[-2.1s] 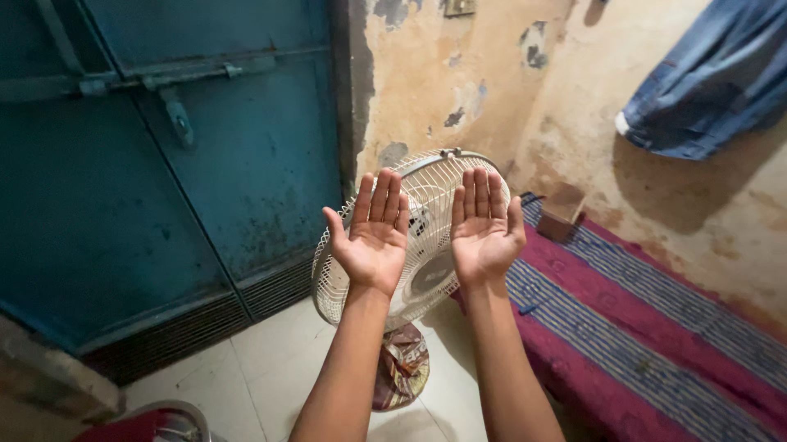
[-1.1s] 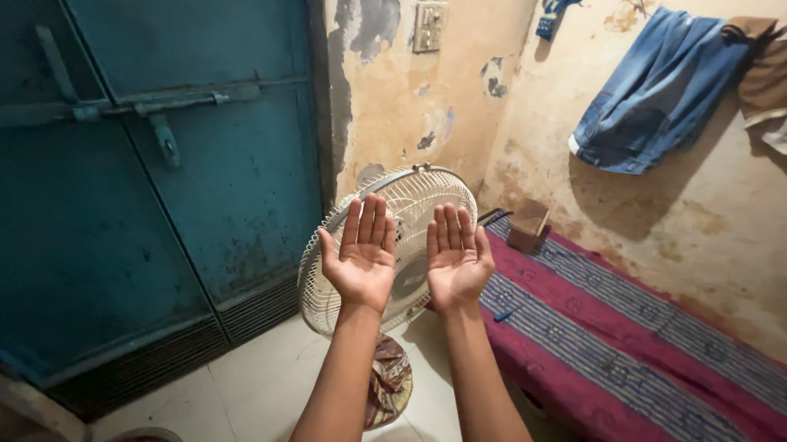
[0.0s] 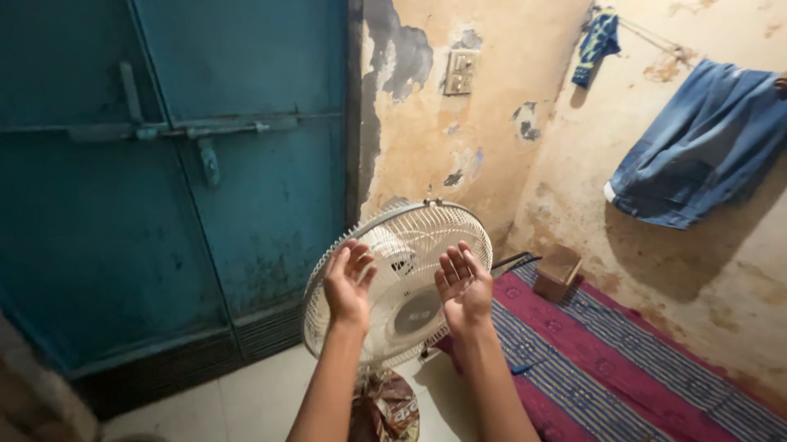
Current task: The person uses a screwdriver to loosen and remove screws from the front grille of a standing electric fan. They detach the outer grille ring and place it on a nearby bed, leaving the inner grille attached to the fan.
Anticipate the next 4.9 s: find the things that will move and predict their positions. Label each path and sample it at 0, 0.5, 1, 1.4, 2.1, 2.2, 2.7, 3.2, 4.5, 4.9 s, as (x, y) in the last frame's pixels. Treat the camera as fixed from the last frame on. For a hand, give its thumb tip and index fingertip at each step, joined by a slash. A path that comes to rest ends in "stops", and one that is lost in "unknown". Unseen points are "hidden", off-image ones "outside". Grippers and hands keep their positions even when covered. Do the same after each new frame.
white standing fan: (397, 285) (394, 288) (391, 287) (394, 292) (391, 293) (394, 294) (391, 295) (392, 297) (352, 316) (401, 390)
left hand: (347, 250)/(356, 242) (377, 266)/(368, 238) (382, 262)/(376, 242) (392, 256)/(363, 231) (374, 248)/(347, 221) (375, 249)/(349, 221) (385, 251)/(355, 226) (383, 262)/(355, 231) (483, 238)/(487, 234) (510, 316)/(511, 317)
right hand: (469, 255)/(462, 245) (461, 266)/(460, 257) (454, 272)/(455, 264) (465, 247)/(471, 236) (457, 245)/(468, 210) (459, 245)/(469, 209) (460, 243)/(470, 211) (462, 257)/(481, 229) (475, 231)/(473, 227) (524, 341)/(524, 338)

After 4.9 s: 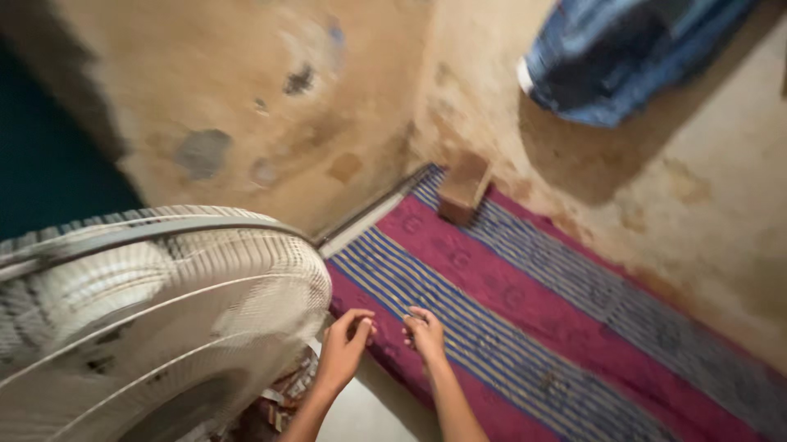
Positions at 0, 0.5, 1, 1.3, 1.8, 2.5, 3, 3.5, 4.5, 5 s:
white standing fan: (148, 338) (148, 338) (148, 338) (148, 338) (148, 338) (148, 338) (148, 338) (247, 345) (239, 371) (238, 373)
blue-handled screwdriver: hidden (428, 338) (436, 346) (425, 323) (358, 287) outside (43, 209) (212, 236) (238, 234) (238, 236)
small yellow screwdriver: (548, 382) (558, 381) (511, 321) (488, 264) (399, 209) (99, 347) (117, 340) outside outside outside
left hand: (368, 322)/(372, 318) (425, 353)/(415, 333) (441, 347)/(440, 343) (427, 328)/(431, 323) (365, 297)/(368, 298) outside (84, 209)/(115, 198) (208, 247)/(249, 240) (208, 257)/(241, 257) (208, 257)/(239, 257)
right hand: (407, 319)/(410, 311) (549, 390)/(556, 389) (512, 336)/(505, 327) (486, 286)/(474, 277) (412, 245)/(410, 232) (252, 337)/(249, 309) (213, 378)/(243, 334) (41, 396)/(98, 376) outside/(4, 393) outside

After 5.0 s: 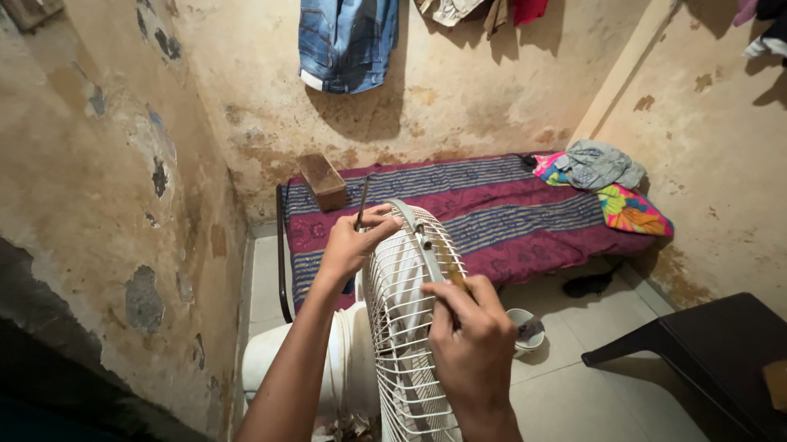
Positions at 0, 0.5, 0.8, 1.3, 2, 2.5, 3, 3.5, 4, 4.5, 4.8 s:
small yellow screwdriver: (455, 280) (454, 299) (438, 296) (432, 290) (421, 282) (409, 281) (422, 289) (421, 288) (425, 280) (418, 277) (413, 275)
right hand: (441, 293)/(429, 275) (460, 293)/(465, 270) (447, 286)/(452, 271) (449, 281)/(454, 268) (437, 296)/(440, 271) (439, 312)/(435, 306) (445, 291)/(446, 271) (443, 286)/(444, 267) (451, 266)/(451, 284) (439, 277)/(446, 269) (436, 291)/(442, 278)

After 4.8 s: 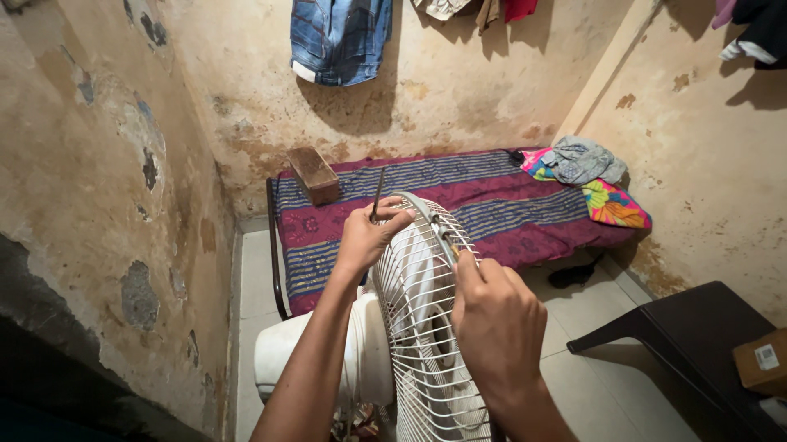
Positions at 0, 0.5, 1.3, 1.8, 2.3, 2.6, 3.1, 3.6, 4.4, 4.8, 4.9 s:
white standing fan: (418, 324) (419, 324) (418, 329) (421, 318) (407, 293) (407, 291) (412, 286) (419, 326) stops
blue-handled screwdriver: (373, 225) (372, 222) (371, 224) (367, 221) (391, 191) (396, 205) (398, 191) (391, 164) (479, 287) (485, 358) (492, 348)
small yellow screwdriver: (457, 253) (459, 251) (459, 264) (542, 240) (493, 263) (490, 204) (490, 204) hidden hidden hidden hidden
left hand: (410, 216)/(407, 212) (409, 215)/(405, 212) (409, 216)/(405, 214) (407, 213)/(405, 213) (421, 194)/(400, 203) (419, 208)/(398, 219) (422, 189)/(400, 200) (390, 126)/(401, 130) (464, 233)/(477, 235) (389, 228)/(406, 234) (426, 309)/(442, 291)
right hand: (459, 275)/(463, 262) (479, 283)/(469, 245) (477, 303)/(493, 307) (535, 236)/(532, 223) (471, 272)/(468, 273) (459, 247)/(463, 254) (448, 257)/(443, 253) (490, 226)/(481, 206) (487, 324)/(499, 291) (508, 393)/(528, 370) (542, 377)/(543, 357)

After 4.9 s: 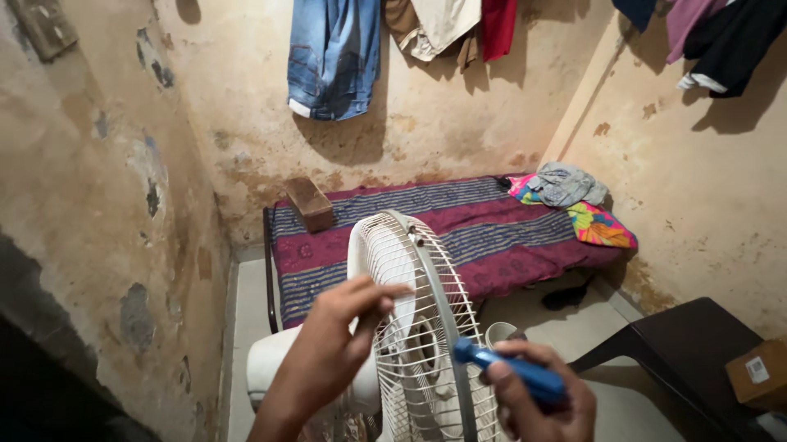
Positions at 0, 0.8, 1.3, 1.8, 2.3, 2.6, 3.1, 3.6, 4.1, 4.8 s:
blue-handled screwdriver: (460, 349) (449, 353) (426, 350) (424, 345) (436, 316) (437, 289) (440, 298) (442, 310) (435, 305) (453, 290)
left hand: (390, 305)/(405, 291) (409, 348)/(411, 345) (323, 272)/(320, 271) (331, 275)/(326, 273) (381, 255)/(401, 263) (364, 224)/(384, 209) (391, 223)/(402, 226) (394, 239)/(408, 237) (400, 244)/(415, 245) (400, 230)/(407, 215)
right hand: (503, 373)/(506, 356) (509, 376)/(513, 356) (477, 394)/(477, 371) (473, 390)/(470, 360) (463, 355)/(465, 325) (458, 327)/(460, 300) (479, 327)/(455, 309) (451, 347)/(469, 326) (447, 339)/(458, 317) (461, 313)/(472, 297)

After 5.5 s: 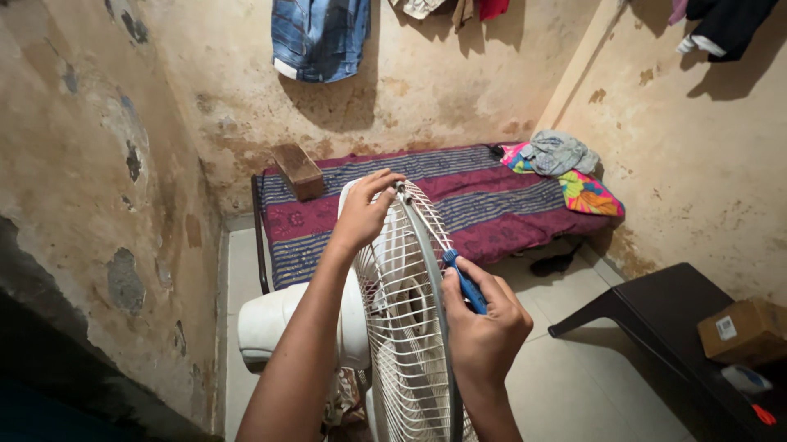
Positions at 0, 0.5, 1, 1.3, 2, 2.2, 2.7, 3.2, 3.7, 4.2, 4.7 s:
blue-handled screwdriver: (446, 250) (447, 247) (452, 247) (451, 251) (443, 247) (440, 248) (438, 244) (442, 247) (437, 246) (428, 250) (446, 239)
right hand: (451, 271)/(464, 258) (452, 263)/(463, 248) (466, 255)/(465, 242) (460, 259)/(464, 250) (458, 282)/(439, 244) (441, 259)/(441, 237) (447, 254)/(433, 248) (448, 274)/(448, 236) (445, 258)/(444, 241) (424, 282)/(421, 246) (458, 249)/(464, 234)

